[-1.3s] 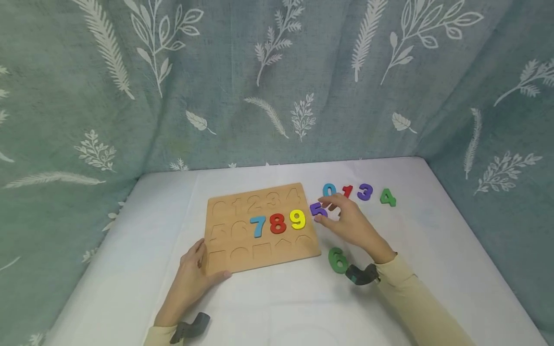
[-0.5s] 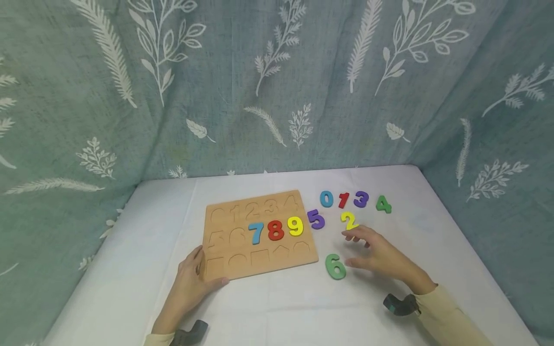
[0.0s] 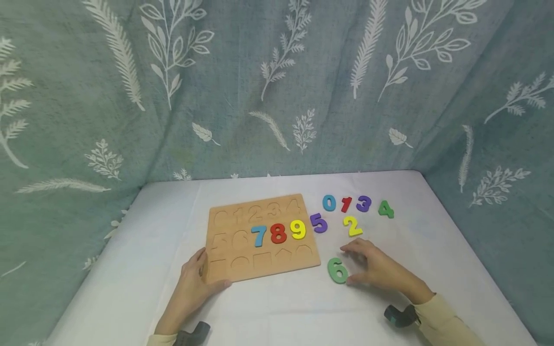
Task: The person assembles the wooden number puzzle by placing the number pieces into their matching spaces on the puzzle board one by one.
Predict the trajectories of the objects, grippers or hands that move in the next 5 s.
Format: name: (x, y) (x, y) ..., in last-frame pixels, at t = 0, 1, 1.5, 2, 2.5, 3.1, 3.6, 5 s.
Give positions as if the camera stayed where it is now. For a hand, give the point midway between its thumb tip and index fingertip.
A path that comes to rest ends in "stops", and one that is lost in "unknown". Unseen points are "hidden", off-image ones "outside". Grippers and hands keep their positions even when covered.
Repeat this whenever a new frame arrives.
green wooden number 6: (338, 270) (337, 271) (336, 269) (332, 261) (319, 249) (308, 237) (293, 228) (255, 226)
right hand: (331, 265) (327, 271) (325, 271) (322, 263) (309, 251) (297, 239) (282, 230) (245, 228)

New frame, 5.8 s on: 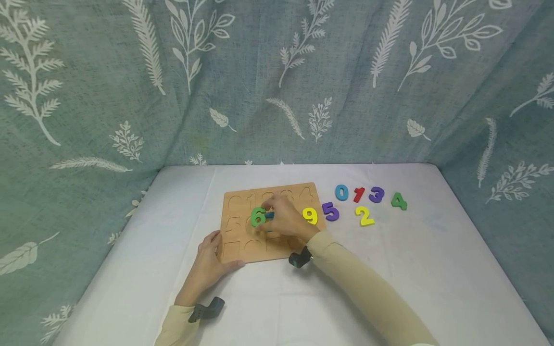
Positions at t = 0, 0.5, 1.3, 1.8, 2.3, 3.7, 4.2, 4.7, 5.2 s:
right hand: (248, 219) (245, 221) (243, 225) (243, 225) (246, 215) (359, 176) (390, 178) (401, 188) (398, 199)

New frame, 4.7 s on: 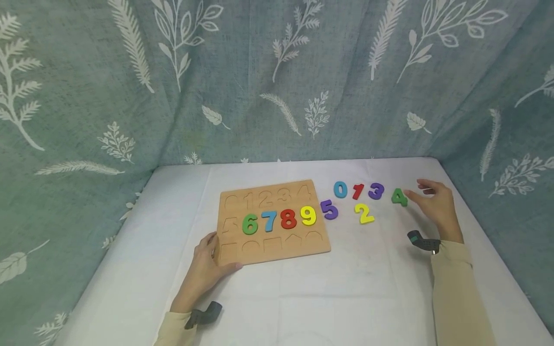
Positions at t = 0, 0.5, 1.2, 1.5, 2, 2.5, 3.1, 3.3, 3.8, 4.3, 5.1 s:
green wooden number 4: (399, 197) (399, 197) (398, 197) (398, 196) (399, 195) (398, 196) (397, 195) (396, 193) (389, 188) (375, 187) (338, 182)
right hand: (401, 184) (398, 195) (393, 201) (393, 202) (391, 201) (386, 197) (385, 196) (383, 195) (376, 191) (362, 189) (325, 183)

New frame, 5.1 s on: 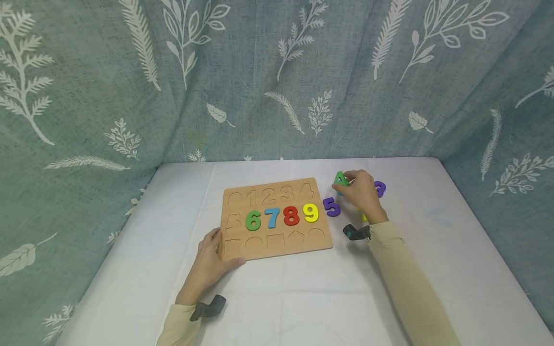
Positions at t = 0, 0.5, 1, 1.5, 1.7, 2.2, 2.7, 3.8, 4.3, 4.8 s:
green wooden number 4: (341, 180) (324, 180) (315, 184) (308, 187) stops
right hand: (328, 180) (310, 181) (301, 185) (296, 189) (295, 190) (293, 193) (298, 185) (327, 183) (304, 192) (300, 195)

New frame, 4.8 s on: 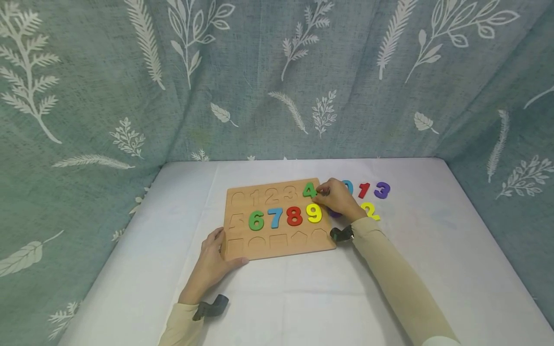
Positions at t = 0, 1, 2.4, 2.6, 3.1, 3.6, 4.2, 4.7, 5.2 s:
yellow wooden number 2: (370, 210) (370, 210) (370, 212) (370, 212) (369, 210) (367, 206) (355, 201) (333, 191) (314, 183)
right hand: (304, 195) (320, 180) (359, 213) (358, 213) (358, 212) (355, 209) (344, 202) (322, 193) (303, 185)

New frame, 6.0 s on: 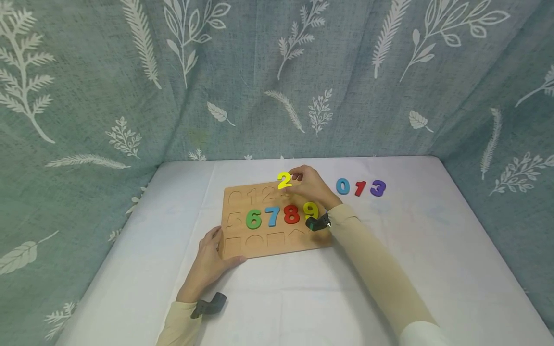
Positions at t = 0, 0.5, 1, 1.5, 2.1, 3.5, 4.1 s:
yellow wooden number 2: (285, 181) (275, 184) (271, 189) (269, 192) stops
right hand: (275, 182) (264, 187) (260, 191) (258, 193) (258, 195) (264, 184) (320, 162)

